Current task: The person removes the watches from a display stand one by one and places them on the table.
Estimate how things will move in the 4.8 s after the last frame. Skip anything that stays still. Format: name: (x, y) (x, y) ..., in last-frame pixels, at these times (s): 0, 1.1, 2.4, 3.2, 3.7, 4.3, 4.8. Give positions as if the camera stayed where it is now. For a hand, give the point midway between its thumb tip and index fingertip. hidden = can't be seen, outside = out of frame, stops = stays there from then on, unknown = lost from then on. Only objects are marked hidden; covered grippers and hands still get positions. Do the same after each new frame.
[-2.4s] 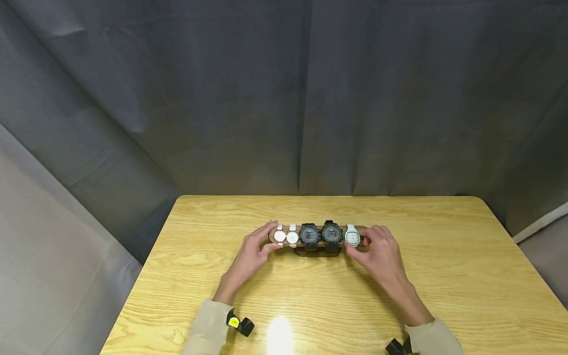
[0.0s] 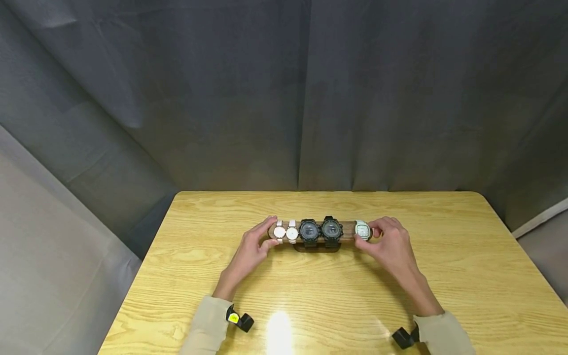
mint green digital watch: (362, 231) (370, 229) (373, 229) (373, 229) (377, 227) (381, 227) (380, 233)
right hand: (369, 233) (375, 230) (378, 229) (379, 229) (382, 228) (386, 230) (386, 233)

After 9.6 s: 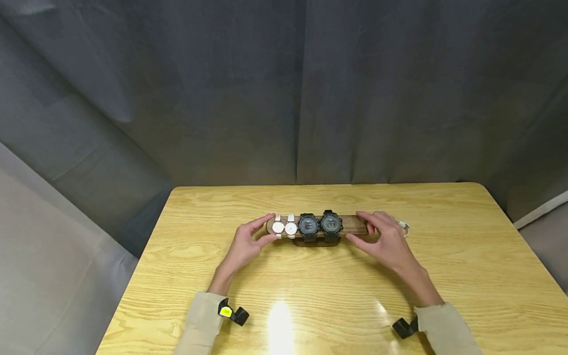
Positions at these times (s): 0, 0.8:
right hand: (359, 225) (345, 227)

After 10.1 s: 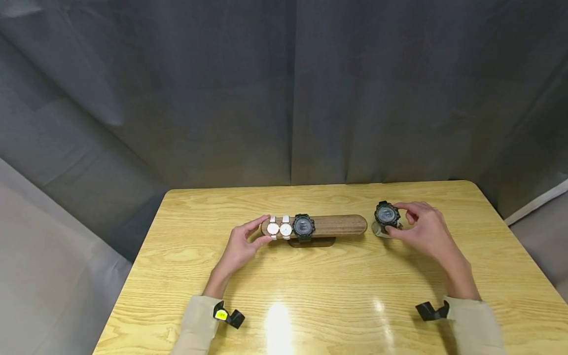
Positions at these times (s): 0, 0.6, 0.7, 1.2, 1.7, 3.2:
black digital sports watch: (386, 215) (400, 216) (403, 216) (412, 220) (417, 223) (418, 225)
right hand: (395, 218) (409, 218) (412, 218) (419, 221) stops

